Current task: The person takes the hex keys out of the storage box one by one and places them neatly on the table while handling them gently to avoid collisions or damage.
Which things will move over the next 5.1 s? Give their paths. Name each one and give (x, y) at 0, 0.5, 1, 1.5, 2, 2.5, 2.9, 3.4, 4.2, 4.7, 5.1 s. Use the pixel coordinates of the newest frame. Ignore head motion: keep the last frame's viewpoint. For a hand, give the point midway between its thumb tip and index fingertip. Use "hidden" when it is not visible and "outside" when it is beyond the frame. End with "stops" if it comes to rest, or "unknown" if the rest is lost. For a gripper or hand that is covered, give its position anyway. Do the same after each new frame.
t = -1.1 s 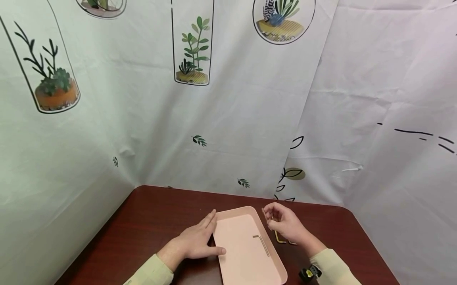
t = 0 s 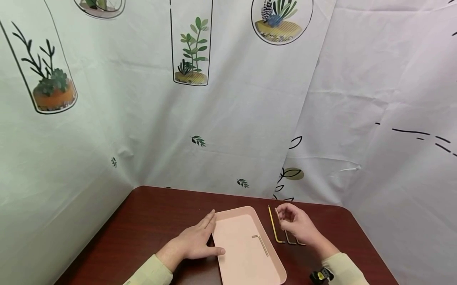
silver hex key: (281, 221) (287, 220) (294, 221) (300, 222) (304, 223) (310, 227) (315, 228) (320, 230) (323, 235) stops
right hand: (278, 221) (285, 222) (291, 222) (297, 223) (303, 225) (309, 227) (313, 227) (318, 229) (320, 236) stops

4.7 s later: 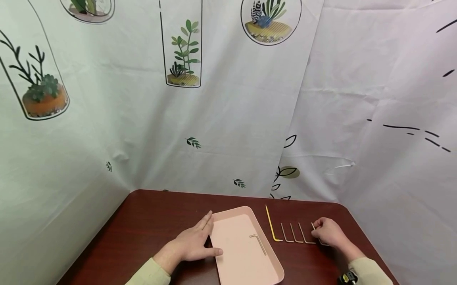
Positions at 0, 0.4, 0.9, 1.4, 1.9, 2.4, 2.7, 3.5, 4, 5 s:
right hand: (314, 235) (315, 234) (317, 236) (316, 236) (316, 236) (315, 233) (309, 224) (294, 213) (283, 212) (263, 224)

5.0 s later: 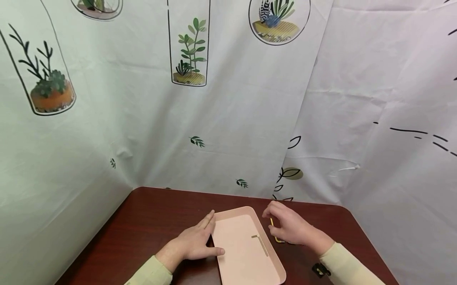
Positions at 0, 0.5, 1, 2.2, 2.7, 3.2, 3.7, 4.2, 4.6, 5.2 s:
silver hex key: (261, 244) (261, 244) (261, 244) (262, 247) (262, 247) (263, 248) (257, 249) (253, 248) stops
right hand: (266, 225) (259, 234) (255, 240) (256, 248) (255, 249) (259, 251) (253, 256) (246, 256) stops

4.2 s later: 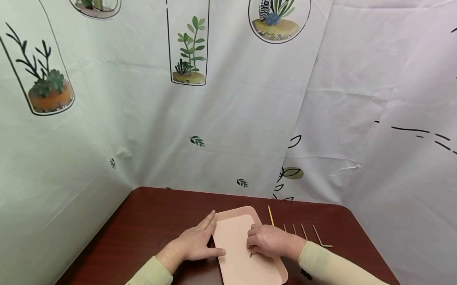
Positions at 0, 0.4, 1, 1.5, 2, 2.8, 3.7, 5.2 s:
silver hex key: (253, 248) (252, 247) (252, 245) (252, 245) (253, 246) (250, 244) (254, 236) (272, 223)
right hand: (246, 256) (246, 254) (246, 252) (245, 252) (247, 253) (245, 248) (248, 239) (270, 224)

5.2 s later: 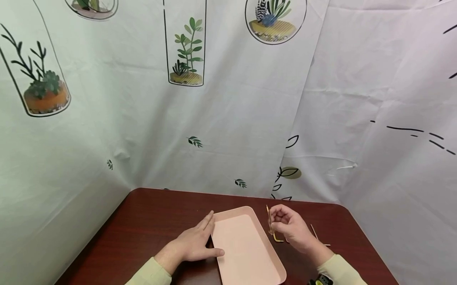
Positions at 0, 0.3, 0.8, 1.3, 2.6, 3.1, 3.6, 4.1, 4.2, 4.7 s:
silver hex key: (271, 223) (274, 222) (282, 220) (290, 219) (309, 218) (315, 219) (317, 221) (320, 224) (320, 224) (325, 228)
right hand: (268, 223) (273, 222) (279, 220) (288, 219) (307, 219) (313, 219) (316, 221) (319, 223) (320, 224) (323, 227)

